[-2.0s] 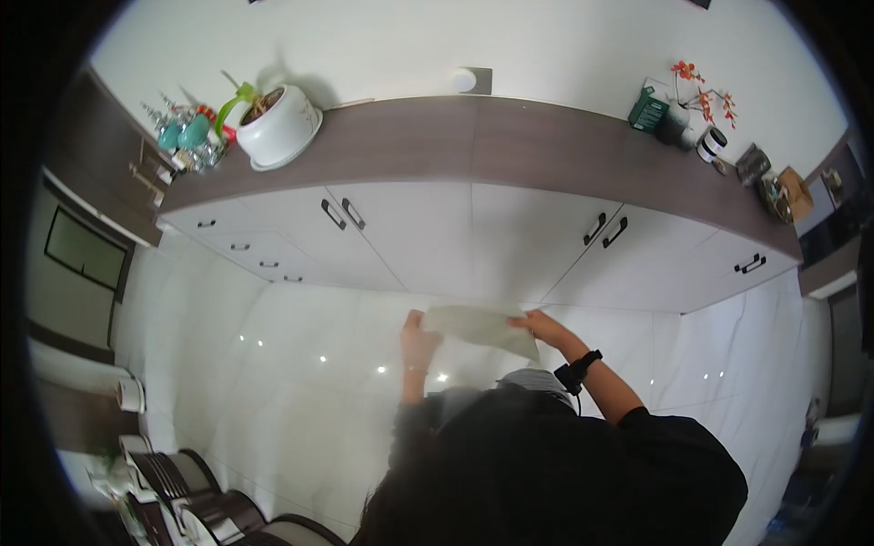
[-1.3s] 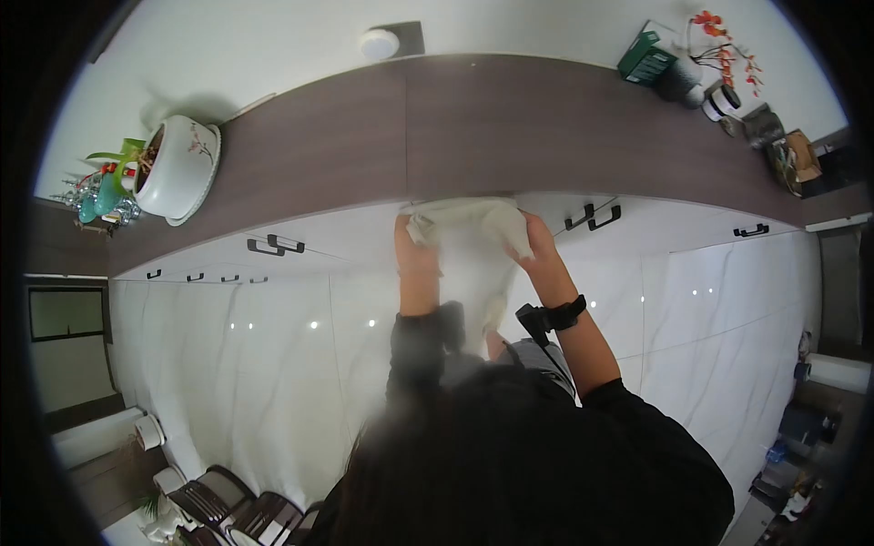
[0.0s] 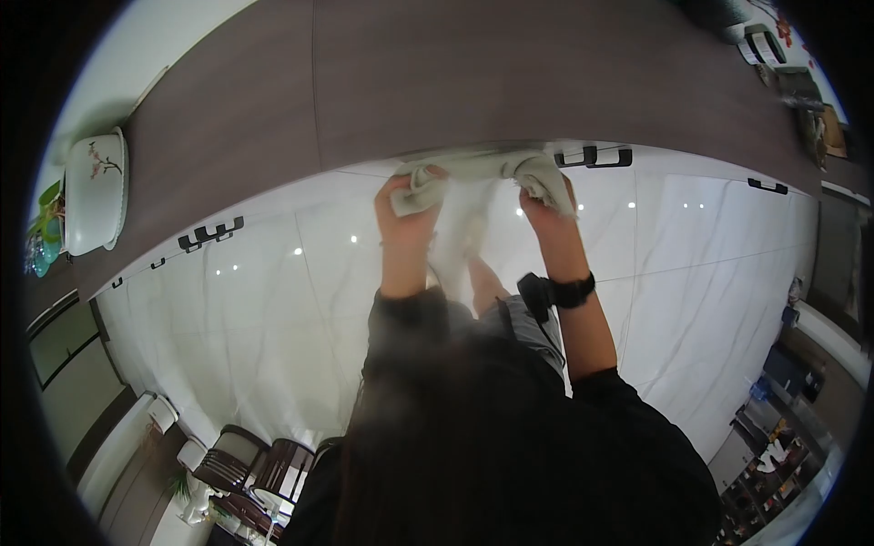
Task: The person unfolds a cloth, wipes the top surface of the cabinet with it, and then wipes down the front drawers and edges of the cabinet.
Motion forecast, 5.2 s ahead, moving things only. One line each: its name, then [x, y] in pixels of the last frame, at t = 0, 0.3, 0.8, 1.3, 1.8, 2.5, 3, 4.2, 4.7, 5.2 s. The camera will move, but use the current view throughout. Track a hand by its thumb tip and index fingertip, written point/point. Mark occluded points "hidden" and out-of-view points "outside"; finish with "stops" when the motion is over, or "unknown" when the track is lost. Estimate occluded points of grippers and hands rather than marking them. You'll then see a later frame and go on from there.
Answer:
pale green cloth: [481, 169] [469, 173] [521, 162] [444, 177] [330, 202] [319, 198] [370, 191] [527, 171] [311, 210] [239, 229]
left hand: [402, 183]/[403, 170] [436, 178]/[439, 172] [448, 169]/[454, 155] [345, 187]/[356, 171] [248, 224]/[248, 211] [250, 228]/[258, 210] [321, 202]/[329, 188] [447, 182]/[460, 153] [300, 209]/[306, 194] [248, 226]/[252, 207]
right hand: [524, 178]/[520, 169] [500, 168]/[492, 165] [586, 170]/[565, 155] [498, 162]/[506, 189] [360, 188]/[356, 195] [400, 179]/[382, 174] [410, 179]/[401, 182] [588, 170]/[583, 183] [296, 216]/[316, 216] [216, 243]/[224, 242]

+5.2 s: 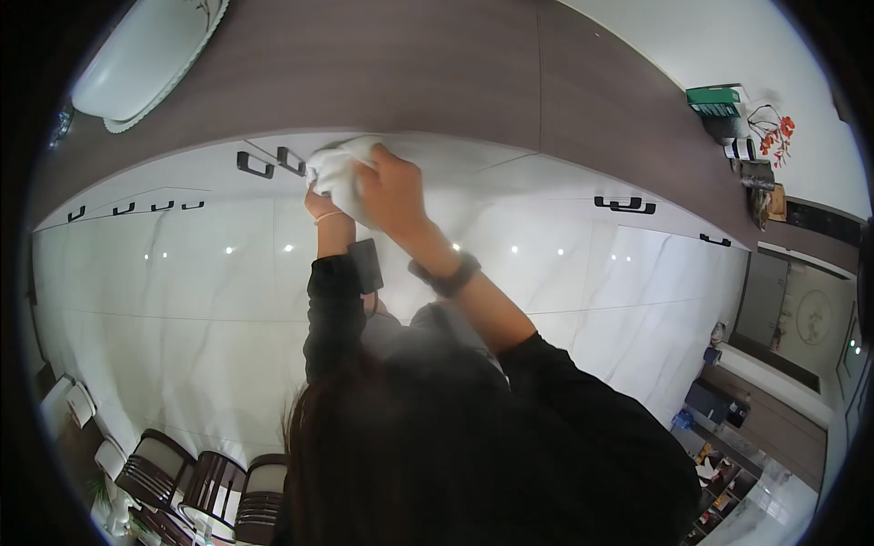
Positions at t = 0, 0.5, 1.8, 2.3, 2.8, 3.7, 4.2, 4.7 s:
pale green cloth: [341, 169] [566, 197] [450, 183] [587, 202] [346, 174] [264, 176] [283, 195] [108, 202]
left hand: [318, 176]/[330, 156] [475, 173]/[481, 164] [420, 169]/[418, 166] [568, 197]/[564, 196] [335, 171]/[332, 169] [237, 174]/[220, 157] [266, 182]/[262, 178] [108, 220]/[130, 213]
right hand: [360, 165]/[372, 168] [593, 204]/[587, 192] [475, 180]/[472, 184] [604, 200]/[596, 199] [323, 188]/[323, 189] [291, 163]/[291, 155] [283, 181]/[295, 191] [85, 169]/[101, 164]

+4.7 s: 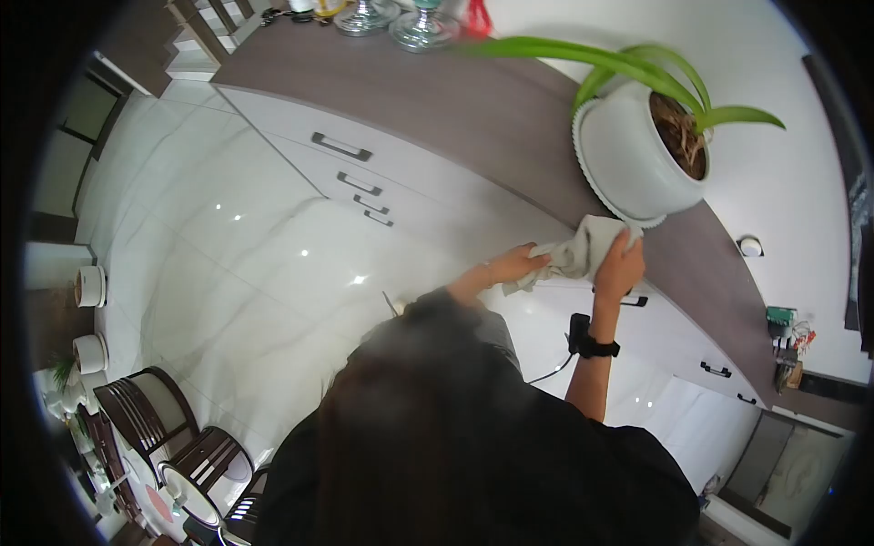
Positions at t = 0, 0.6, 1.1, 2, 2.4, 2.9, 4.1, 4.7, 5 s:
pale green cloth: [580, 253] [322, 125] [223, 106] [248, 104] [273, 132] [236, 103] [292, 144] [302, 139] [334, 153]
left hand: [551, 257]/[544, 259] [328, 165]/[336, 170] [245, 134]/[251, 140] [226, 101]/[231, 100] [252, 117]/[254, 113] [211, 93]/[215, 89] [272, 129]/[277, 127] [280, 123]/[287, 121] [312, 133]/[319, 131]
right hand: [626, 231]/[627, 238] [322, 78]/[332, 80] [223, 83]/[224, 78] [263, 96]/[258, 97] [286, 121]/[283, 125] [249, 92]/[244, 97] [313, 146]/[311, 147] [326, 144]/[326, 144] [369, 160]/[365, 162]

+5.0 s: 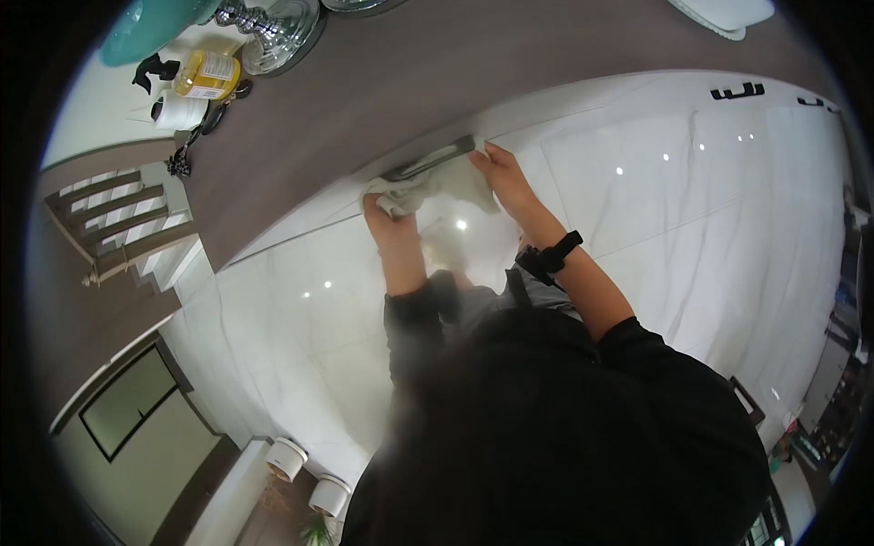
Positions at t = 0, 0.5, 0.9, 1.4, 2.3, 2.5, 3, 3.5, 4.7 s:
pale green cloth: [426, 182] [593, 110] [377, 195] [314, 229] [614, 113] [573, 130] [606, 91] [555, 134] [739, 94]
left hand: [375, 189]/[379, 179] [530, 121]/[532, 117] [321, 220]/[318, 212] [263, 259]/[262, 245] [555, 124]/[554, 112] [521, 139]/[520, 130] [521, 128]/[516, 111] [489, 146]/[490, 136] [712, 96]/[708, 87]
right hand: [473, 153]/[467, 158] [651, 88]/[638, 87] [410, 162]/[432, 176] [336, 194]/[339, 209] [655, 94]/[648, 99] [612, 106]/[608, 114] [661, 67]/[646, 74] [583, 112]/[585, 127] [766, 91]/[753, 85]

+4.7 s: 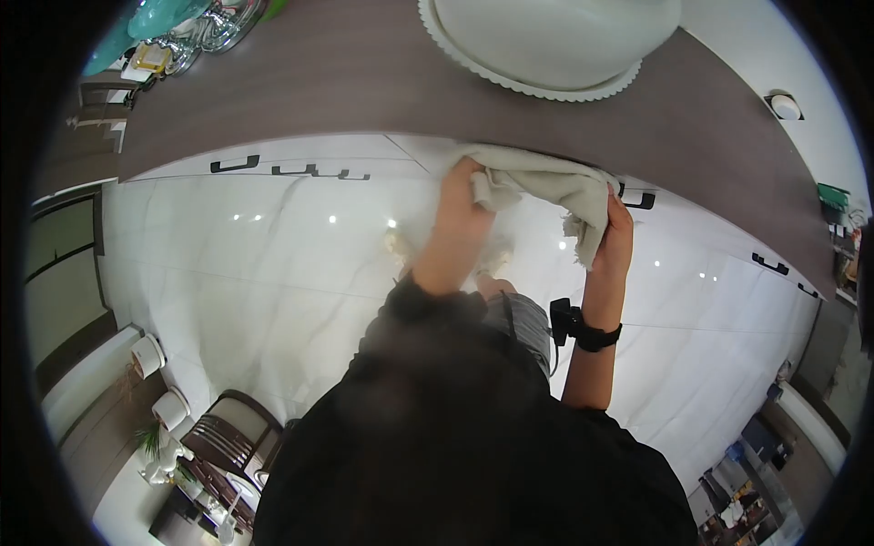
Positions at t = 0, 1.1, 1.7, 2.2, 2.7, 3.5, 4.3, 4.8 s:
pale green cloth: [544, 182] [450, 178] [548, 187] [500, 182] [465, 179] [550, 188] [692, 235] [736, 249]
left hand: [487, 174]/[489, 162] [409, 165]/[415, 161] [481, 162]/[489, 156] [423, 155]/[428, 148] [400, 156]/[411, 150] [490, 153]/[501, 149] [648, 196]/[653, 188] [696, 207]/[699, 204]
right hand: [610, 191]/[590, 179] [492, 175]/[491, 188] [605, 189]/[591, 185] [557, 181]/[543, 188] [519, 172]/[510, 182] [634, 206]/[621, 202] [732, 246]/[719, 248] [772, 264]/[763, 261]

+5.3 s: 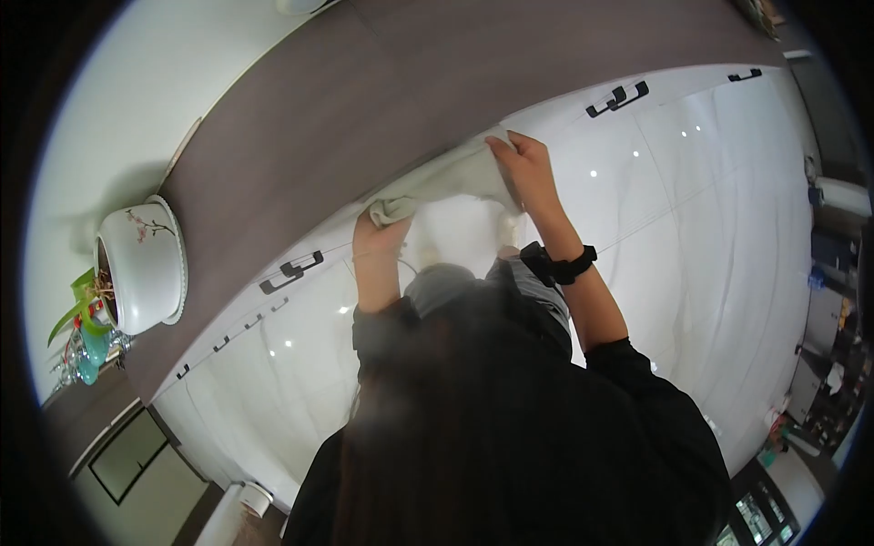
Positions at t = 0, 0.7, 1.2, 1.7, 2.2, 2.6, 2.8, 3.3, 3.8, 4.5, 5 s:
pale green cloth: [448, 182] [570, 121] [360, 239] [366, 238] [612, 114] [561, 136] [456, 182] [376, 236] [495, 168] [507, 162] [414, 194]
left hand: [377, 192]/[381, 183] [531, 144]/[532, 139] [350, 240]/[354, 230] [341, 236]/[351, 224] [552, 136]/[560, 135] [505, 155]/[515, 148] [402, 202]/[408, 190] [339, 251]/[347, 243] [467, 177]/[460, 178] [447, 169]/[456, 163] [357, 218]/[348, 221]
right hand: [492, 140]/[497, 157] [601, 94]/[606, 102] [353, 233]/[360, 223] [360, 233]/[370, 227] [628, 97]/[626, 101] [571, 112]/[586, 124] [461, 165]/[485, 176] [363, 226]/[376, 234] [505, 145]/[507, 153] [518, 140]/[541, 153] [459, 155]/[452, 167]

